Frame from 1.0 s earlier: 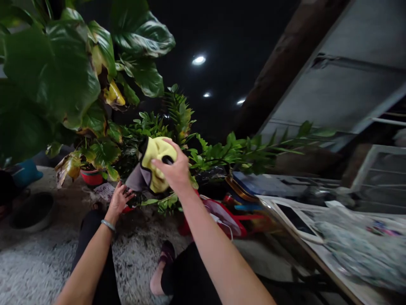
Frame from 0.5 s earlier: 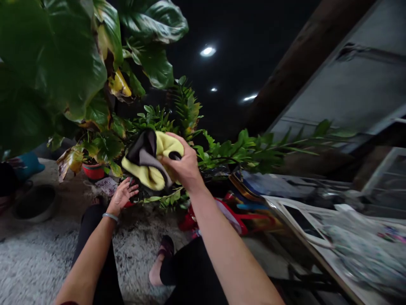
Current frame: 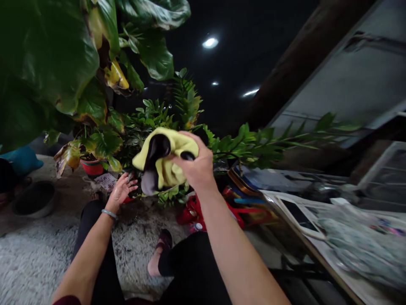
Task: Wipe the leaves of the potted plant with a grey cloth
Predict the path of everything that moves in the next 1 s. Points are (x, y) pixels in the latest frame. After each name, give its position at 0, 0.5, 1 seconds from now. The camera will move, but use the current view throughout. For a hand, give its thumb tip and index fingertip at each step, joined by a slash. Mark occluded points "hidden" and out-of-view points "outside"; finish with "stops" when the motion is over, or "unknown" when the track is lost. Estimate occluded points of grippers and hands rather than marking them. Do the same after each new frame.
grey and yellow cloth: (163, 160) (161, 167) (152, 188)
left hand: (129, 178)/(128, 174) (135, 181)/(133, 176) (134, 183)/(133, 182)
right hand: (166, 160)/(172, 140) (162, 163)/(171, 145) (153, 183)/(152, 165)

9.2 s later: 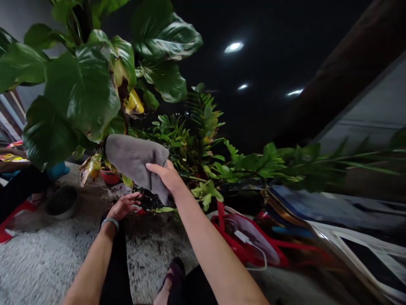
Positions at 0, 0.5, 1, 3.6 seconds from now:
grey and yellow cloth: (140, 164) (149, 182) (173, 191) (170, 210)
right hand: (146, 165)/(146, 161) (153, 183)/(152, 174) (177, 188)/(175, 182) (174, 200)/(173, 204)

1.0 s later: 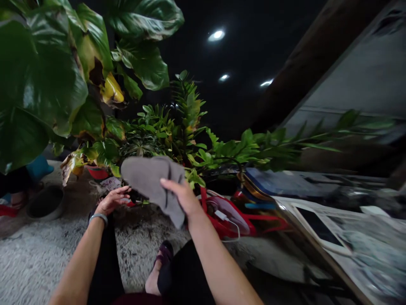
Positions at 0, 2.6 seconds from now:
grey and yellow cloth: (155, 184) (154, 202)
right hand: (159, 180)/(157, 174) (158, 192)/(156, 196)

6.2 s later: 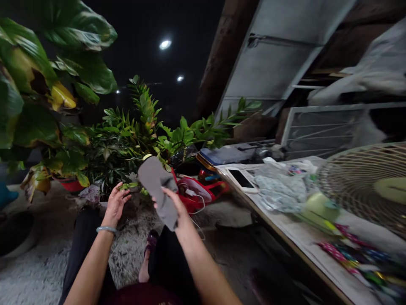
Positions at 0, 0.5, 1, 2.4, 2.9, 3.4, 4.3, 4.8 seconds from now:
grey and yellow cloth: (159, 188) (157, 177) (138, 204) (106, 203) (100, 200) (100, 196) (124, 212) (136, 160)
left hand: (124, 190)/(121, 184) (119, 187)/(120, 185) (120, 197)/(121, 195) unknown
right hand: (159, 192)/(157, 195) (162, 188)/(160, 182) (139, 214)/(137, 201) (106, 195)/(108, 188) (103, 199)/(104, 192) (103, 197)/(105, 193) (123, 212)/(123, 201) (129, 163)/(135, 154)

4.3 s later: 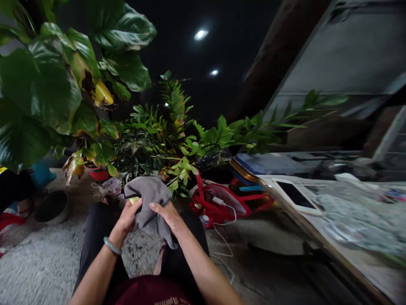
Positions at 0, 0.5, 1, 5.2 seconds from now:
grey and yellow cloth: (150, 204) (168, 155) hidden (117, 190)
left hand: (141, 198)/(144, 200) (131, 181)/(131, 177) (130, 188)/(129, 182) unknown
right hand: (150, 203)/(149, 194) (161, 157)/(166, 150) unknown

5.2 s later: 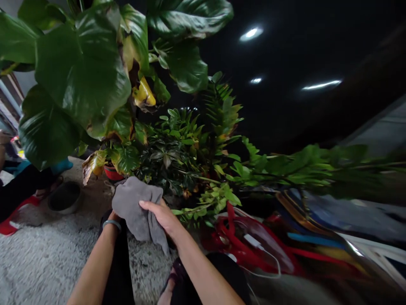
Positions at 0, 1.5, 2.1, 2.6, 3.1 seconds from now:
grey and yellow cloth: (140, 210) (181, 263) (226, 240) (253, 241) (272, 242)
right hand: (139, 201)/(139, 194) (192, 255)/(183, 237) (236, 235)/(225, 231) (260, 235)/(249, 229) (277, 238)/(260, 227)

